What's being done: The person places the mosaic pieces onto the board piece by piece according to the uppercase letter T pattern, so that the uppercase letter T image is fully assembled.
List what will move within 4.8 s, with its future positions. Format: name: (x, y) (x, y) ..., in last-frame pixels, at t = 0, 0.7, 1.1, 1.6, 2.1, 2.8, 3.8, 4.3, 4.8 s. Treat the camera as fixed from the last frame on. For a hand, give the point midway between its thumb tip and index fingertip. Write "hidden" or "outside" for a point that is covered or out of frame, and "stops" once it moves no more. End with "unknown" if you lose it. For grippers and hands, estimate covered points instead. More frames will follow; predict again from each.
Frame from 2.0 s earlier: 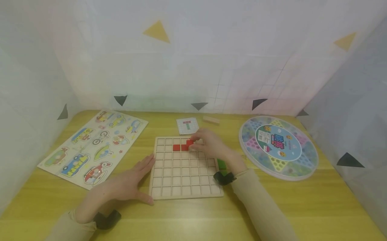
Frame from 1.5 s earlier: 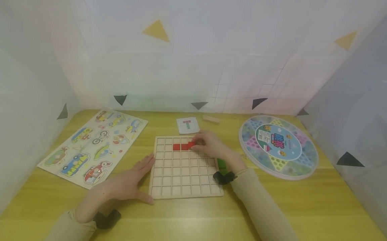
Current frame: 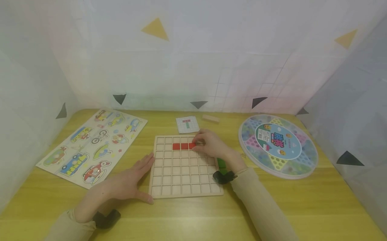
right hand: (196, 147) (196, 147) (196, 147) (195, 138) (215, 142) (228, 151) (227, 156) stops

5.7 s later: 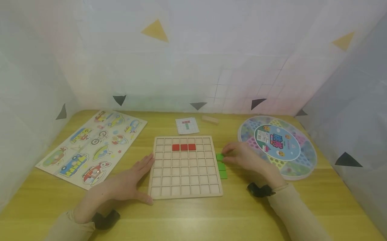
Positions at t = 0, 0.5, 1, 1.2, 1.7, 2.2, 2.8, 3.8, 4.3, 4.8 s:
green square tile: (220, 157) (220, 155) (216, 151) (207, 150) (189, 148) (184, 149) (183, 152) stops
right hand: (226, 158) (227, 155) (222, 152) (215, 150) (196, 148) (191, 150) (188, 153) stops

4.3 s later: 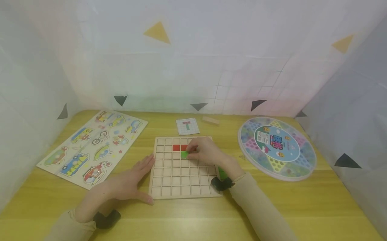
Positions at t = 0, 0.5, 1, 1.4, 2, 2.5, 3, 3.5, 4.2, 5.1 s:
green square tile: (221, 168) (221, 168) (221, 168) (221, 168) (221, 168) (222, 167) (222, 166) (224, 163) (212, 154) (191, 152)
right hand: (190, 155) (190, 155) (195, 148) (219, 152) (231, 164) (227, 167) (227, 167) (230, 163) (220, 155) (197, 153)

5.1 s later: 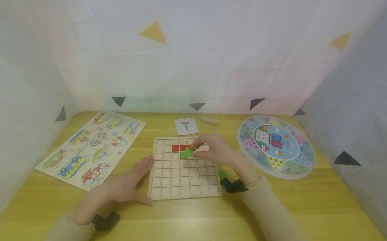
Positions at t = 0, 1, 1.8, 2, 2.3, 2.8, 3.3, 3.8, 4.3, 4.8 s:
green square tile: (189, 153) (183, 156) (185, 160) stops
right hand: (196, 153) (188, 158) (191, 161) (190, 162) (190, 163) (190, 162) (189, 163) (207, 157) (231, 162) (236, 164)

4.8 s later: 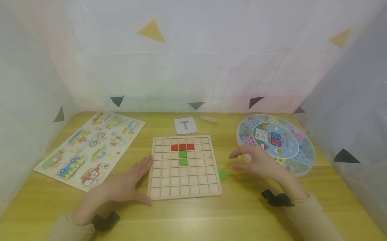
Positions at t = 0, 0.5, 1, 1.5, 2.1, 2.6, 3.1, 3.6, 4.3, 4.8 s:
green square tile: (223, 175) (223, 175) (223, 175) (222, 174) (223, 173) (222, 173) (224, 171) (222, 163) (213, 161) (207, 159)
right hand: (235, 163) (232, 166) (229, 170) (227, 174) (228, 172) (228, 172) (229, 170) (229, 164) (220, 161) (213, 159)

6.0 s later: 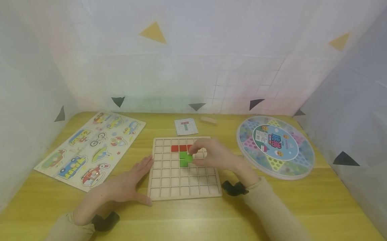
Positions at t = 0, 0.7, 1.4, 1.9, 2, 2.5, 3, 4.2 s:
green square tile: (189, 159) (184, 161) (184, 165) (184, 168) stops
right hand: (195, 159) (190, 161) (189, 166) (189, 169) stops

